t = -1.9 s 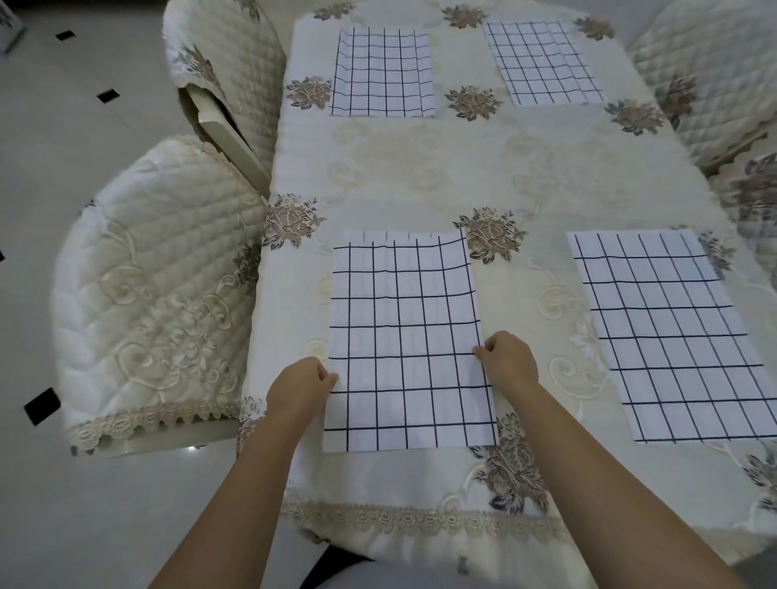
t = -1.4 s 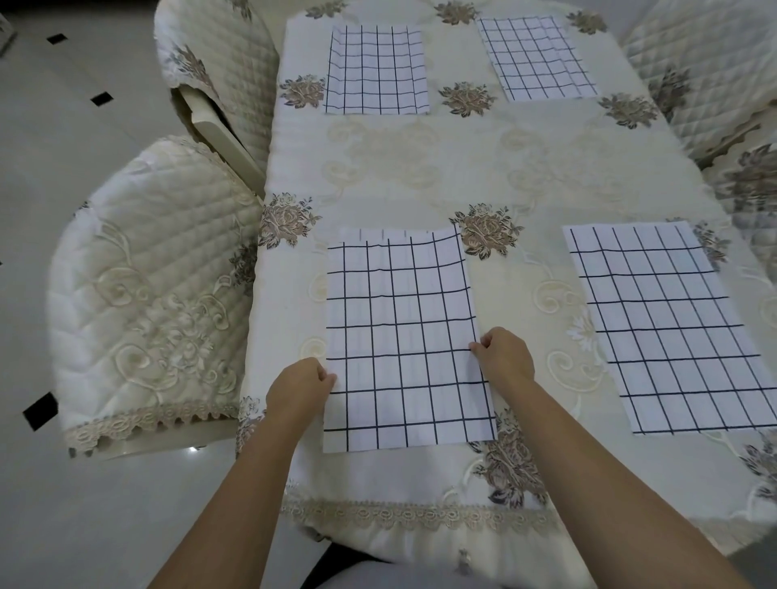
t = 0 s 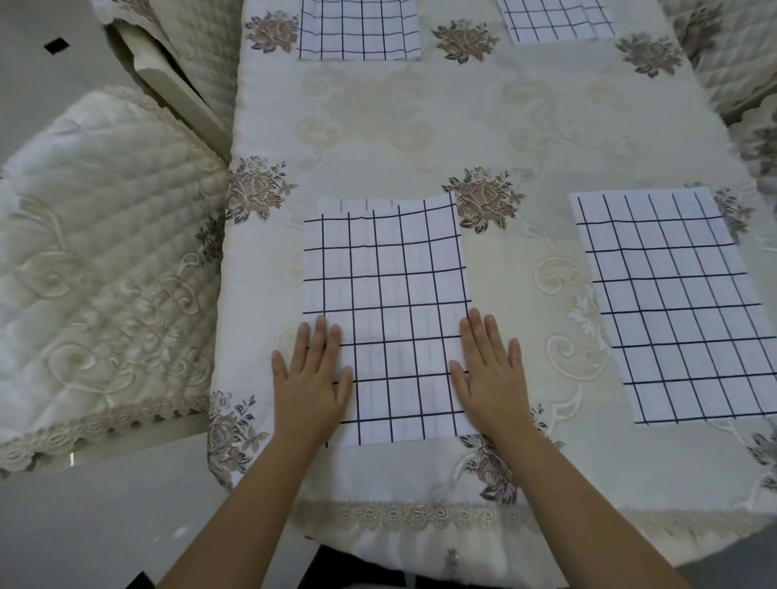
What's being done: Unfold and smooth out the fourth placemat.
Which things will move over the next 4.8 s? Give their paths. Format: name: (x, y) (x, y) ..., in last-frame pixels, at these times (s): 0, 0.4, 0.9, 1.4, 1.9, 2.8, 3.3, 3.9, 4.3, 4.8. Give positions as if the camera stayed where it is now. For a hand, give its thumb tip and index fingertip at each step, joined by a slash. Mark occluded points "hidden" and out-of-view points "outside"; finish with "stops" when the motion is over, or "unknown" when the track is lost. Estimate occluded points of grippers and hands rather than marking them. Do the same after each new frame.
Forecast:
left hand: (346, 366)/(332, 328) (384, 371)/(379, 335) (352, 362)/(343, 324) (376, 332)/(368, 300) (372, 315)/(362, 287) (372, 278)/(361, 258) (381, 248)/(380, 226) (332, 225)/(322, 197) (385, 263)/(379, 236) (333, 282)/(318, 248)
right hand: (454, 355)/(468, 317) (408, 369)/(413, 331) (456, 356)/(466, 324) (413, 317)/(430, 285) (442, 299)/(463, 267) (438, 244)/(457, 212) (392, 237)/(396, 220) (456, 224)/(465, 198) (411, 263)/(414, 244) (459, 272)/(465, 247)

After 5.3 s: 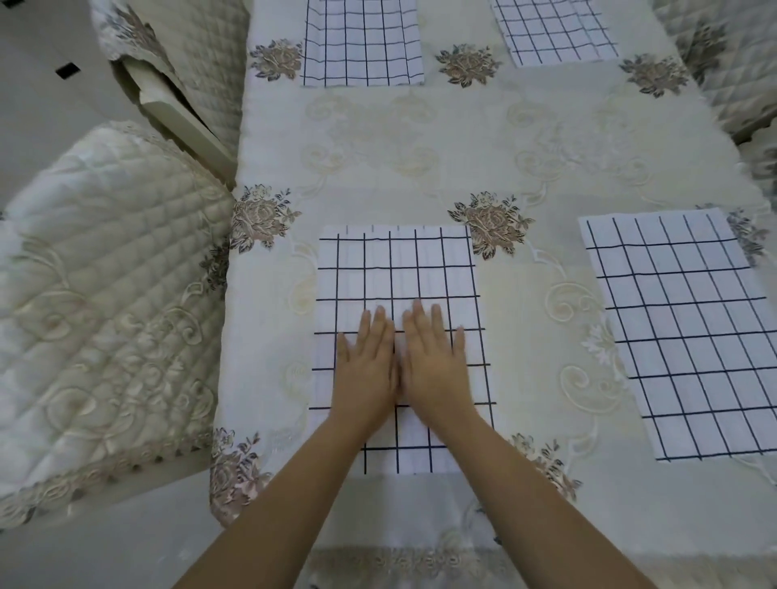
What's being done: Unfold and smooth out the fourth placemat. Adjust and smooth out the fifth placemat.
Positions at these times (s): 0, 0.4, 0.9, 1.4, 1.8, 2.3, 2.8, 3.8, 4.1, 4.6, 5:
left hand: (396, 351)/(389, 320) (349, 373)/(345, 339) (368, 406)/(368, 368) (334, 406)/(329, 371) (392, 421)/(389, 382) (343, 436)/(332, 398) (279, 489)/(288, 461) outside outside outside outside
right hand: (407, 350)/(410, 323) (448, 362)/(453, 329) (419, 393)/(426, 361) (477, 403)/(491, 368) (410, 427)/(415, 386) (449, 429)/(454, 381) (337, 449)/(310, 448) outside outside outside outside

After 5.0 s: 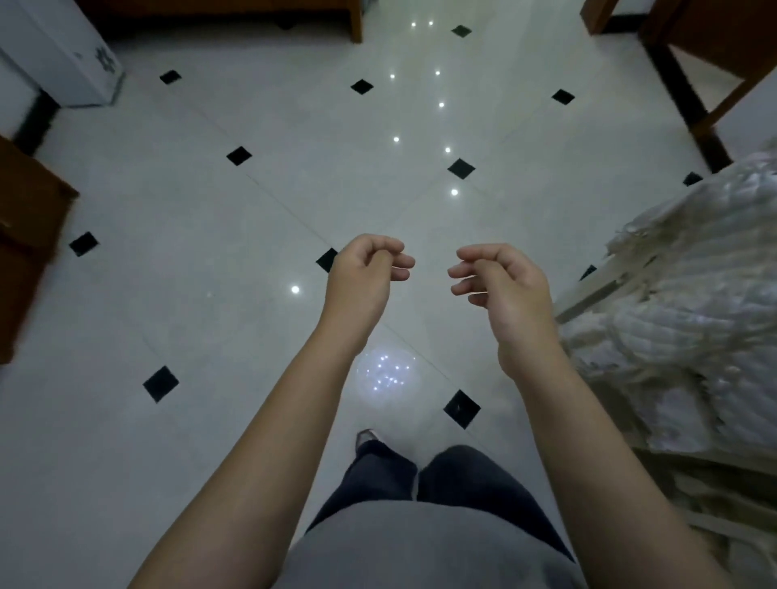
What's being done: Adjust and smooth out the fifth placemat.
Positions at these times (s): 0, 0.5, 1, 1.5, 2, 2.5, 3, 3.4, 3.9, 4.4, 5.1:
left hand: (385, 248)/(407, 243) (463, 88)/(482, 80) outside outside outside outside outside outside outside outside outside
right hand: (477, 264)/(457, 251) (535, 92)/(523, 73) outside outside outside outside outside outside outside outside outside

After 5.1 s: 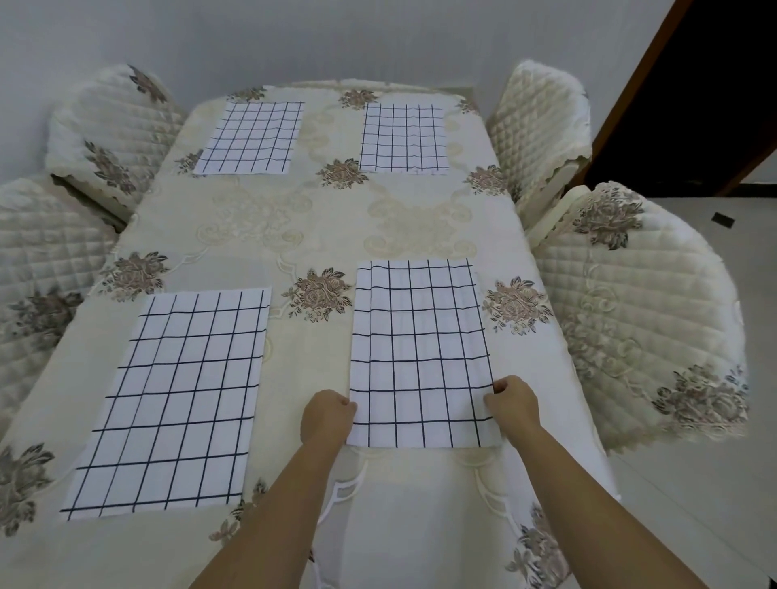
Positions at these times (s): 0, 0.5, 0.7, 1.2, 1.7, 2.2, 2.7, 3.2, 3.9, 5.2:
white grid placemat: (420, 345) (424, 328) (423, 331) stops
left hand: (350, 401)/(348, 410) (352, 380)/(349, 393) (352, 382)/(352, 389) (353, 386)/(344, 392) (394, 391)/(383, 348) (370, 365)/(362, 346) (389, 320)/(388, 299) (369, 301)/(364, 283) (375, 273)/(369, 253) (372, 402)/(344, 389)
right hand: (494, 399)/(488, 393) (494, 376)/(492, 371) (497, 381)/(495, 375) (496, 383)/(499, 376) (402, 383)/(404, 368) (465, 357)/(483, 338) (415, 326)/(418, 317) (464, 299)/(472, 278) (437, 269)/(443, 250) (483, 394)/(493, 393)

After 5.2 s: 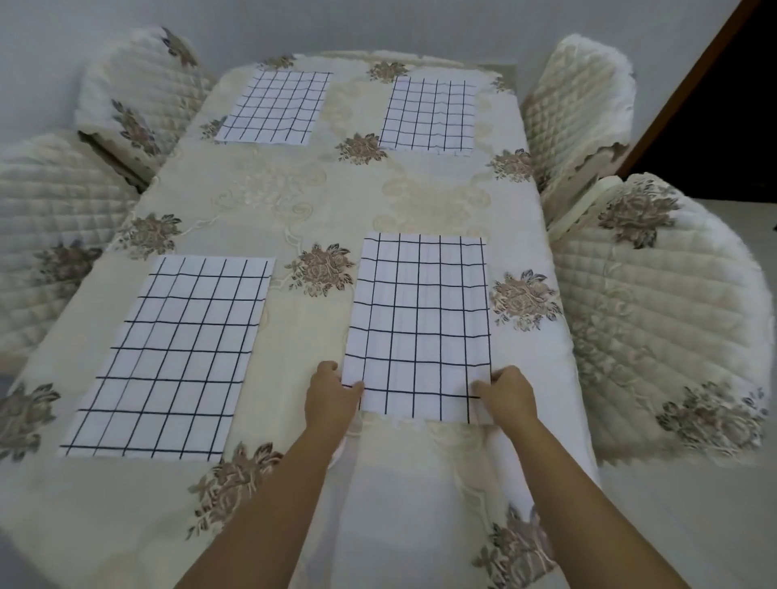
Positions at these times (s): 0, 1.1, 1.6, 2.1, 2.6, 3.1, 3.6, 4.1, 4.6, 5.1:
white grid placemat: (421, 321) (414, 336) stops
white grid placemat: (182, 347) (182, 347) (182, 347) (196, 346) (199, 346) (196, 336) (178, 324) (200, 322) (191, 319) (188, 314)
left hand: (359, 380)/(334, 365) (311, 375)/(308, 361) (140, 396)/(151, 383) (108, 393)/(86, 385) (124, 370)/(112, 375) (139, 329)/(126, 311) (184, 415)/(197, 348) (165, 417)/(198, 361) (133, 396)/(179, 350) (129, 387)/(177, 346)
right hand: (474, 386)/(485, 386) (443, 374)/(457, 359) (234, 407)/(250, 398) (220, 408)/(221, 415) (235, 400)/(224, 405) (249, 378)/(241, 378) (229, 365)/(224, 367) (246, 373)/(236, 386) (237, 374)/(223, 386) (230, 373)/(219, 383)

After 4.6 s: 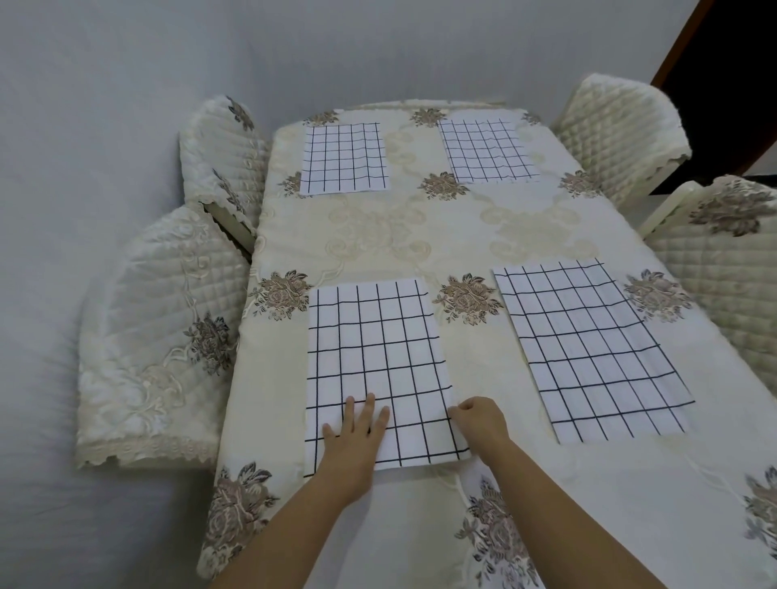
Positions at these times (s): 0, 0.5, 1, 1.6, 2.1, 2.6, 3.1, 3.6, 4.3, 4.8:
left hand: (352, 457)/(383, 400) (343, 448)/(377, 397) (361, 462)/(379, 399) (394, 469)/(382, 401) (396, 462)/(382, 398) (383, 420)/(373, 371) (351, 401)/(343, 380) (350, 373)/(345, 364) (335, 336)/(329, 324) (356, 317)/(353, 306)
right hand: (455, 411)/(469, 422) (447, 412)/(465, 420) (449, 415)/(464, 419) (447, 418)/(473, 423) (450, 430)/(473, 435) (372, 409)/(370, 392) (419, 396)/(426, 367) (394, 365)/(393, 345) (414, 329)/(418, 320) (373, 305)/(377, 288)

